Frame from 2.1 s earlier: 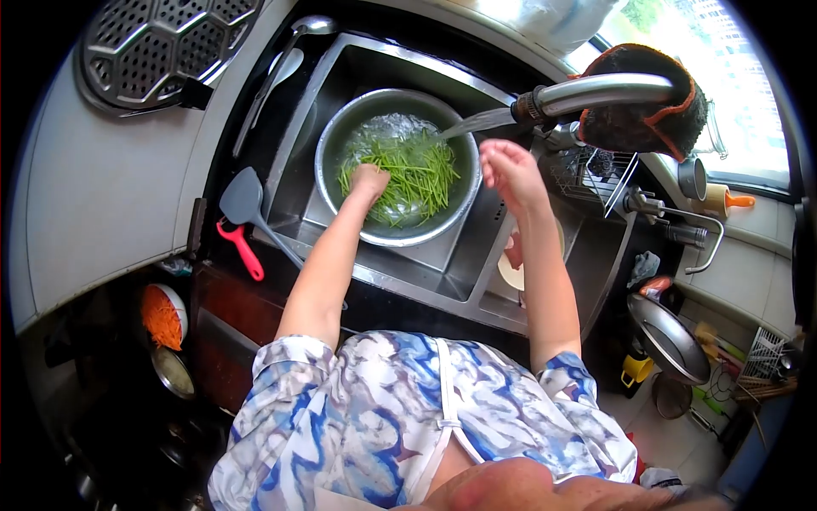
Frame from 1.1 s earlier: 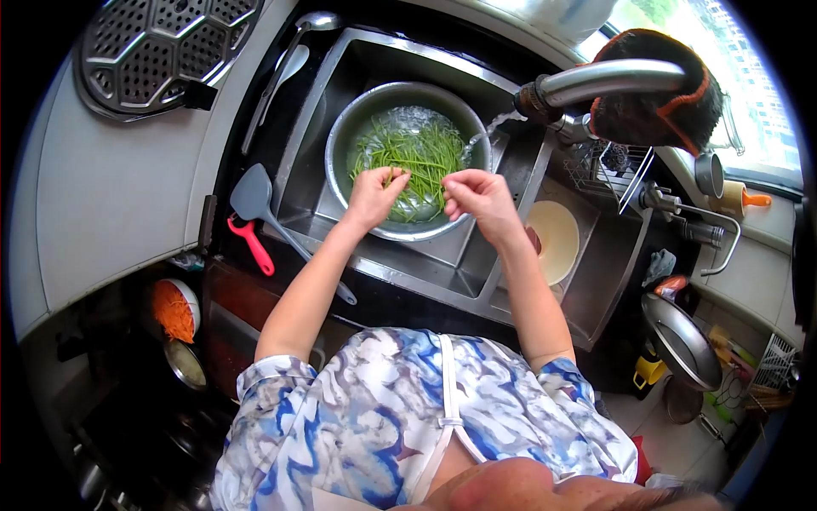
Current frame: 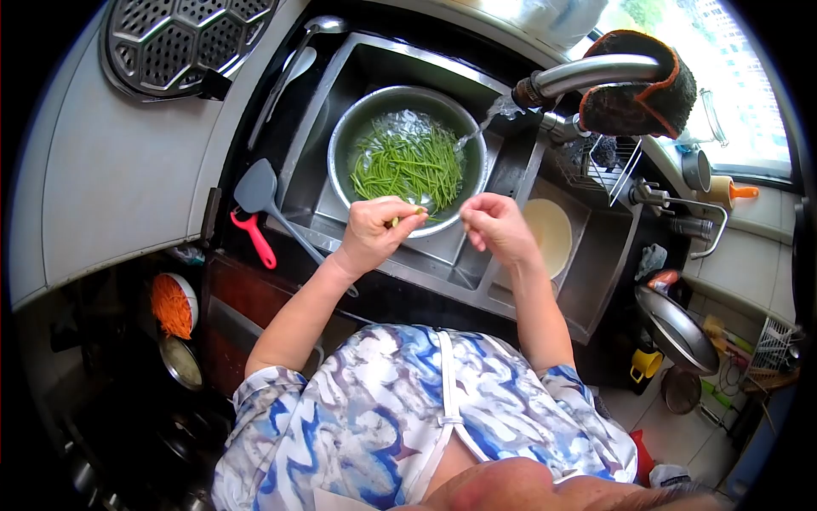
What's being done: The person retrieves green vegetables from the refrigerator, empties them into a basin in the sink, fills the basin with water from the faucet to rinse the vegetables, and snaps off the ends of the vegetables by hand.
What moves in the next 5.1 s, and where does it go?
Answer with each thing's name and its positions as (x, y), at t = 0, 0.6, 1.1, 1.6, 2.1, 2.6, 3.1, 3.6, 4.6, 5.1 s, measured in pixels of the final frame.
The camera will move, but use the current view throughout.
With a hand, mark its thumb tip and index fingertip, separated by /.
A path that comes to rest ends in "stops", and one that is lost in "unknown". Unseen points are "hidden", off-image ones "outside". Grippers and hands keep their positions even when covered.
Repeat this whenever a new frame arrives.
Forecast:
small bunch of green stems: (406, 216) (435, 243) (416, 272) (337, 249) (427, 258) (415, 248) (341, 219) (434, 287) (492, 332) (562, 376)
left hand: (422, 218)/(421, 213) (429, 240)/(433, 230) (425, 264)/(430, 257) (352, 228)/(370, 220) (423, 261)/(436, 241) (433, 244)/(439, 227) (329, 187)/(348, 176) (443, 289)/(454, 276) (493, 311)/(509, 299) (566, 391)/(572, 380)
right hand: (463, 214)/(462, 218) (447, 234)/(443, 235) (449, 256)/(449, 259) (537, 257)/(532, 262) (449, 258)/(440, 253) (453, 240)/(448, 240) (528, 250)/(522, 249) (475, 290)/(462, 288) (577, 352)/(572, 351) (581, 410)/(576, 399)

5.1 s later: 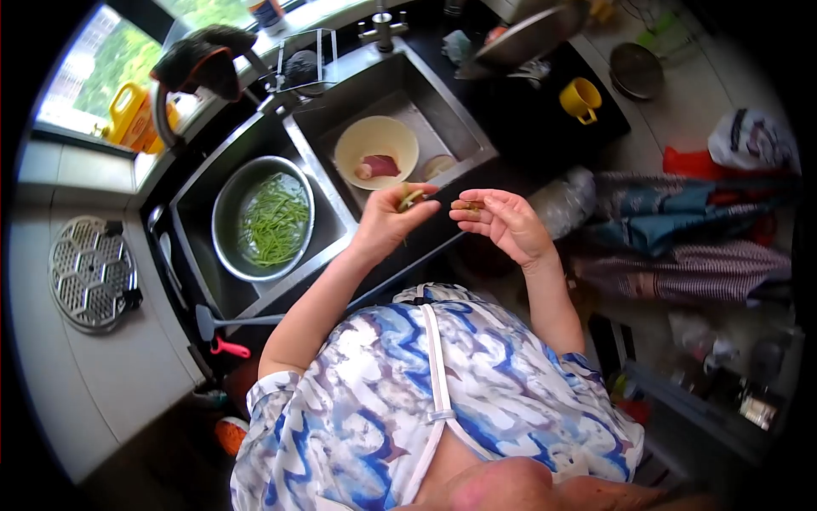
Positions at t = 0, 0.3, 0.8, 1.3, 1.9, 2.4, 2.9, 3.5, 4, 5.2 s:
cream bowl with raw meat: (377, 153) (377, 153) (377, 153) (377, 153) (377, 153) (377, 153) (374, 155) (446, 136) (514, 139) (410, 140)
small bunch of green stems: (411, 199) (483, 219) (508, 205) (519, 220) (459, 195) (340, 218) (312, 266) (294, 230) (302, 242) (230, 287)
left hand: (434, 202)/(436, 190) (492, 227)/(496, 211) (526, 216)/(519, 214) (538, 232)/(533, 236) (486, 197)/(482, 205) (320, 179)/(343, 183) (270, 261)/(292, 242) (267, 215)/(290, 205) (274, 231)/(295, 220) (222, 270)/(232, 265)
right hand: (488, 196)/(466, 196) (513, 214)/(494, 199) (561, 230)/(543, 214) (555, 271)/(562, 257) (525, 253)/(528, 243) (499, 195)/(496, 204) (406, 142)/(405, 146) (500, 143)/(491, 146) (557, 162)/(562, 183) (255, 248)/(258, 247)

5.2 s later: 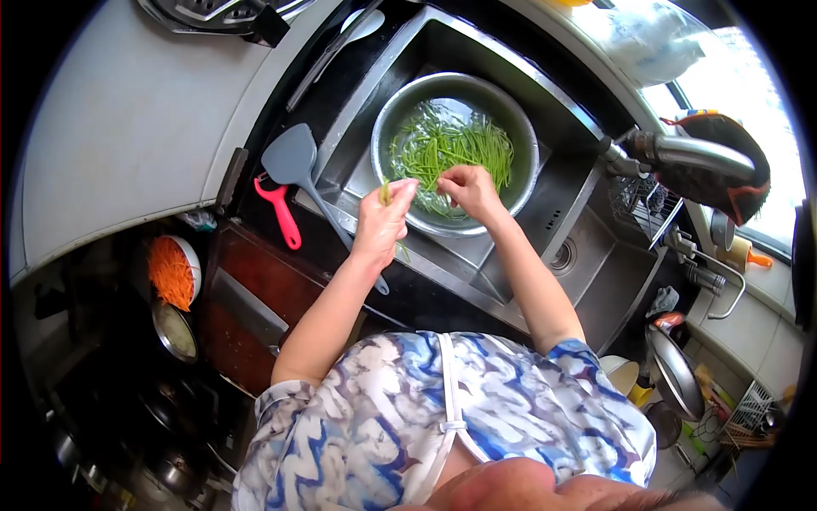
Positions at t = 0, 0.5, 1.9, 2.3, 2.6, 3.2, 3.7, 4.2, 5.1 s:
small bunch of green stems: (388, 204) (458, 220) (448, 228) (459, 239) (465, 248) (326, 202) (453, 236) (471, 250) (398, 223)
left hand: (410, 185)/(418, 188) (458, 212)/(471, 194) (456, 225)/(463, 202) (446, 233)/(471, 212) (451, 239)/(472, 219) (322, 173)/(331, 151) (466, 236)/(472, 222) (461, 245)/(479, 235) (389, 182)/(406, 179)
right hand: (439, 188)/(439, 187) (479, 219)/(476, 210) (488, 223)/(476, 215) (477, 230)/(470, 228) (478, 239)/(476, 241) (607, 257)/(603, 254) (507, 233)/(496, 230) (486, 249)/(480, 249) (566, 286)/(566, 282)

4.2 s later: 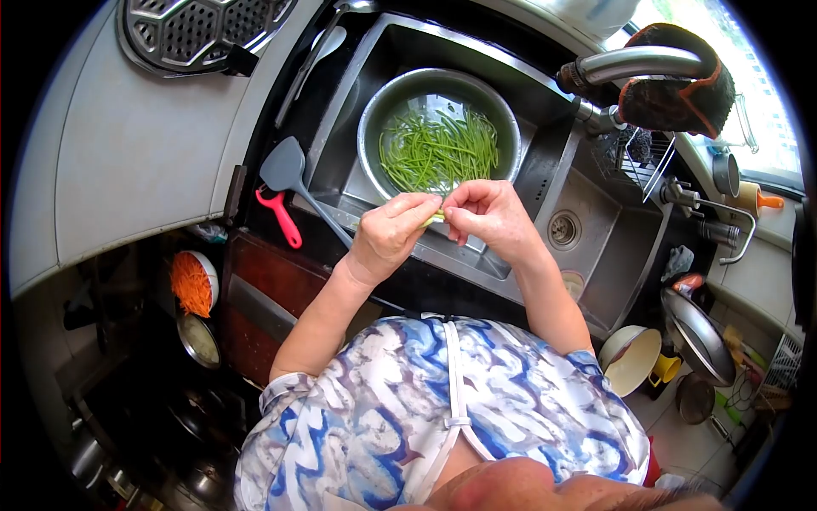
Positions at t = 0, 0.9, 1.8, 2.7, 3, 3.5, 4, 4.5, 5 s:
small bunch of green stems: (434, 216) (372, 205) (335, 198) (436, 217) (422, 202) (435, 200) (368, 187) (400, 208) (437, 239)
left hand: (426, 214)/(438, 200) (358, 170)/(374, 166) (338, 169)/(351, 166) (427, 203)/(440, 189) (442, 202)/(447, 192) (464, 204)/(467, 199) (368, 158)/(376, 157) (434, 206)/(438, 198) (440, 227)/(448, 217)
right hand: (447, 212)/(443, 214) (569, 256)/(569, 252) (423, 174)/(423, 178) (462, 191)/(460, 204) (463, 193)/(458, 199) (479, 201)/(476, 203) (522, 224)/(518, 226) (505, 223)/(502, 225) (468, 226)/(462, 226)

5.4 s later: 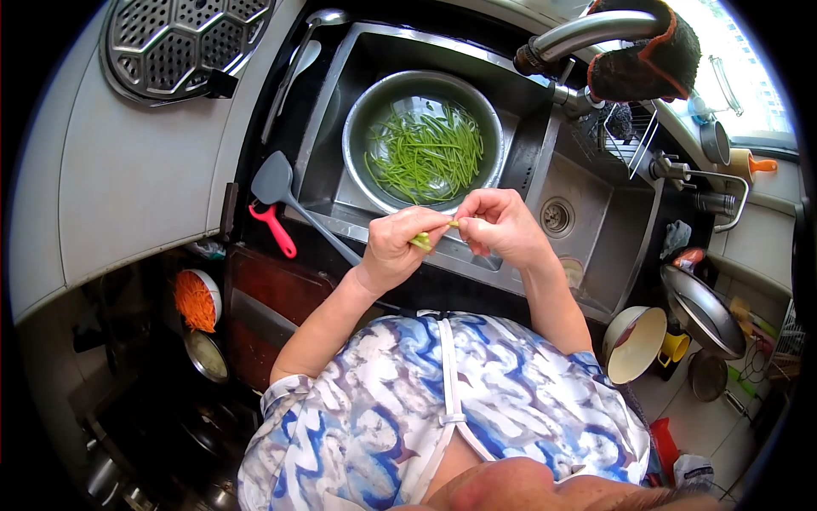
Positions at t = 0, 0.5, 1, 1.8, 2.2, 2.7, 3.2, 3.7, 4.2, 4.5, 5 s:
small bunch of green stems: (424, 238) (420, 219) (436, 236) (380, 198) (368, 204) (343, 199) (333, 210) (330, 218) (393, 165) (403, 165) (349, 220)
left hand: (441, 229)/(448, 220) (442, 213)/(449, 205) (450, 223)/(452, 214) (378, 173)/(390, 171) (359, 169)/(372, 165) (343, 176)/(359, 173) (337, 188)/(351, 186) (332, 196)/(349, 193) (397, 165)/(390, 156) (415, 168)/(410, 165) (370, 213)/(373, 208)
right hand: (460, 223)/(458, 225) (472, 209)/(465, 210) (467, 214)/(463, 215) (500, 211)/(498, 212) (571, 228)/(566, 231) (450, 154)/(449, 150) (403, 152)/(409, 153) (389, 171)/(394, 167) (405, 166)/(405, 171) (420, 176)/(415, 176) (451, 184)/(446, 183)

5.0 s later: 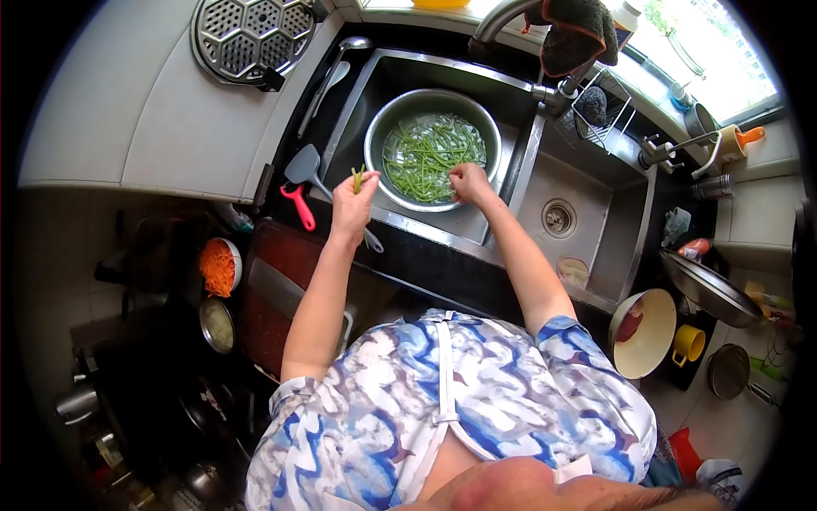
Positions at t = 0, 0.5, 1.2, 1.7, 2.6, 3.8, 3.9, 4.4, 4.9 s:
small bunch of green stems: (357, 181) (340, 181) (355, 172) (377, 150) (422, 185) (399, 181) (401, 182) (332, 155) (381, 160)
left hand: (375, 176)/(378, 175) (353, 168)/(362, 168) (368, 162)/(376, 165) (383, 151)/(381, 141) (417, 177)/(435, 160) (397, 181)/(411, 155) (399, 183)/(413, 157) (323, 139)/(339, 130) (389, 153)/(408, 154)
right hand: (451, 175)/(448, 176) (423, 193)/(423, 194) (415, 180)/(419, 180) (389, 146)/(387, 145) (438, 173)/(437, 175) (415, 162)/(408, 162) (416, 163)/(413, 166) (476, 154)/(473, 160) (488, 163)/(486, 169)

